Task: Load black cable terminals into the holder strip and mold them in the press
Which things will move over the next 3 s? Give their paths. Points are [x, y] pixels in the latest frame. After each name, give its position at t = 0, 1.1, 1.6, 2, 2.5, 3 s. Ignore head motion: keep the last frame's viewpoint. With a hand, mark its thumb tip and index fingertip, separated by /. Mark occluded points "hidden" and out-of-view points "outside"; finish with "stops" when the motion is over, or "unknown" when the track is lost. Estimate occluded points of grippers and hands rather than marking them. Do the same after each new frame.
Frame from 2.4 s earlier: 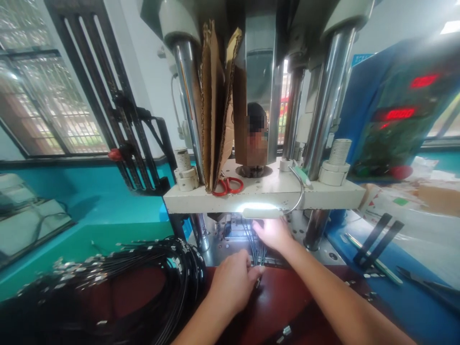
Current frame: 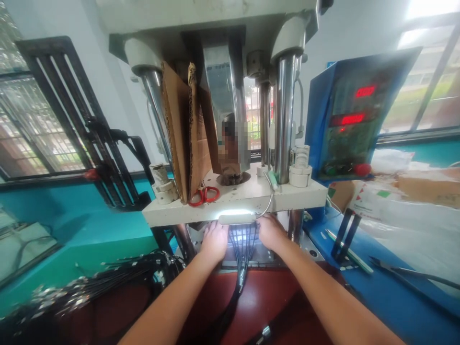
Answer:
right hand: [264, 228]/[254, 219] [260, 231]/[251, 222] [260, 229]/[251, 223] [257, 227]/[253, 224] [245, 228]/[245, 226] [247, 226]/[247, 227]

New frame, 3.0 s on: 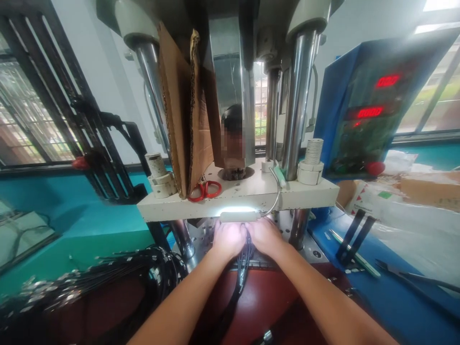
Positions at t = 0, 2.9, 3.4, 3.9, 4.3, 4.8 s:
black cable bundle with metal terminals: [242, 271] [238, 295] stops
black cable bundle with metal terminals: [267, 336] [267, 336] outside outside outside outside

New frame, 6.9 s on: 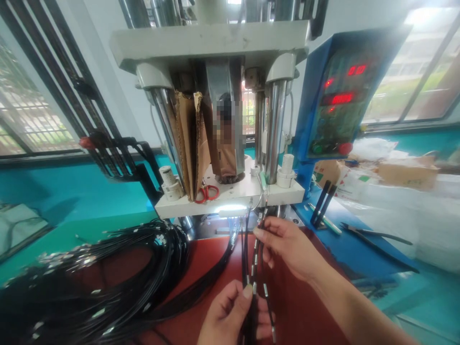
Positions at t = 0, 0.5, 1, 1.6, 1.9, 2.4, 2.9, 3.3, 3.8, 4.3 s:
black cable bundle with metal terminals: [253, 290] [261, 291] [262, 292] [257, 295] [249, 296] [256, 301] [259, 292] [253, 291] [255, 303] [256, 298]
metal terminal holder strip: [234, 233] [234, 233] [234, 233] [234, 233] [234, 233] [234, 233] [248, 230] [258, 238] stops
left hand: [254, 288]/[256, 303] [261, 265]/[265, 263] unknown
right hand: [257, 232]/[257, 236] [253, 244]/[254, 250] [257, 238]/[258, 241] [260, 225]/[256, 237] [247, 250]/[252, 260] [244, 256]/[241, 259] [264, 236]/[263, 233] [271, 251]/[266, 247] [276, 258]/[264, 256] [274, 259]/[263, 252]

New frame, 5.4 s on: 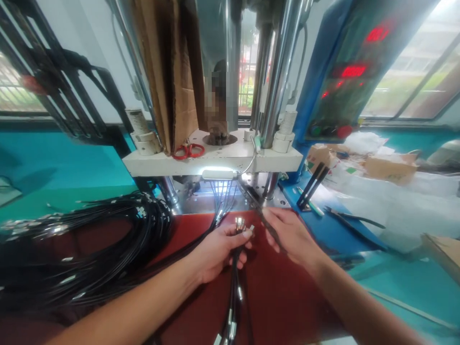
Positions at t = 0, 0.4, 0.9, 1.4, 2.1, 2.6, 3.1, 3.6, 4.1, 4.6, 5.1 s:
black cable bundle with metal terminals: [235, 283] [235, 270] [233, 273] [236, 272] [233, 265] [233, 267] [233, 267] [233, 268] [233, 270] [234, 267] [229, 268]
metal terminal holder strip: [264, 216] [251, 207] [243, 204] [244, 208] [248, 212] [247, 214] [244, 213] [243, 213] [239, 212] [252, 218] [247, 218]
left hand: [253, 233]/[251, 239] [258, 231]/[258, 239] [257, 235]/[257, 242] [256, 239]/[257, 242] [246, 236]/[245, 229] [248, 234]/[244, 231] [249, 236]/[248, 237] [250, 236]/[249, 238] [252, 232]/[248, 241] [243, 227]/[244, 226] [243, 222]/[243, 229]
right hand: [267, 213]/[266, 229] [257, 208]/[249, 207] [253, 212]/[247, 209] [254, 214]/[246, 210] [256, 211]/[248, 210] [255, 213]/[246, 211] [253, 214]/[245, 212] [252, 215]/[244, 212] [250, 219]/[241, 213] [257, 212]/[248, 211] [254, 214]/[245, 213]

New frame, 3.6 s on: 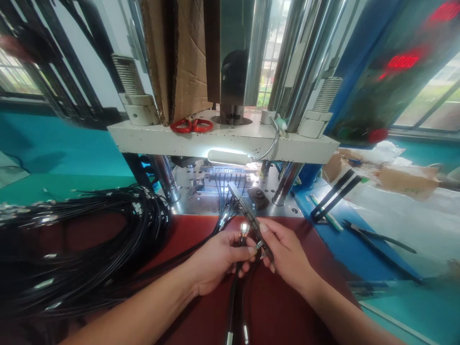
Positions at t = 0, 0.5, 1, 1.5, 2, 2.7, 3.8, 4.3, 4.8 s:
metal terminal holder strip: [252, 223] [248, 222] [263, 229] [257, 229] [251, 226] [249, 226] [254, 228] [248, 229] [257, 228]
left hand: [259, 251]/[258, 253] [262, 246]/[256, 257] [250, 239]/[251, 236] [251, 233]/[250, 241] [254, 241]/[249, 249] [255, 242]/[250, 250] [251, 233]/[248, 241] [252, 236]/[246, 249] [249, 241]/[247, 242]

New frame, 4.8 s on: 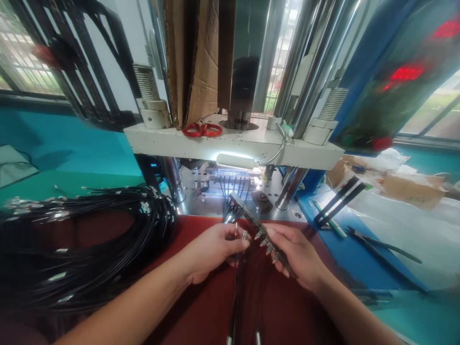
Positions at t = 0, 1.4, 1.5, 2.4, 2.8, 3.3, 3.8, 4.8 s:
black cable bundle with metal terminals: [229, 218] [229, 218] [229, 218] [229, 218] [229, 218] [229, 218] [229, 218] [225, 226]
black cable bundle with metal terminals: [240, 292] [236, 296] [236, 296] [241, 294] [235, 296] [237, 295] [238, 296] [255, 295]
metal terminal holder strip: [261, 231] [252, 237] [253, 236] [254, 234] [253, 231] [252, 232] [250, 234] [270, 241]
left hand: [253, 243]/[251, 244] [249, 236]/[245, 245] [249, 235]/[245, 246] [241, 245]/[236, 243] [227, 228]/[224, 230] [241, 244]/[235, 243] [244, 239]/[241, 243] [243, 211]/[234, 212]
right hand: [268, 230]/[255, 225] [263, 238]/[249, 232] [263, 237]/[250, 231] [263, 235]/[250, 231] [258, 244]/[249, 236] [258, 246]/[248, 235] [257, 248]/[248, 234] [280, 258]/[279, 270]

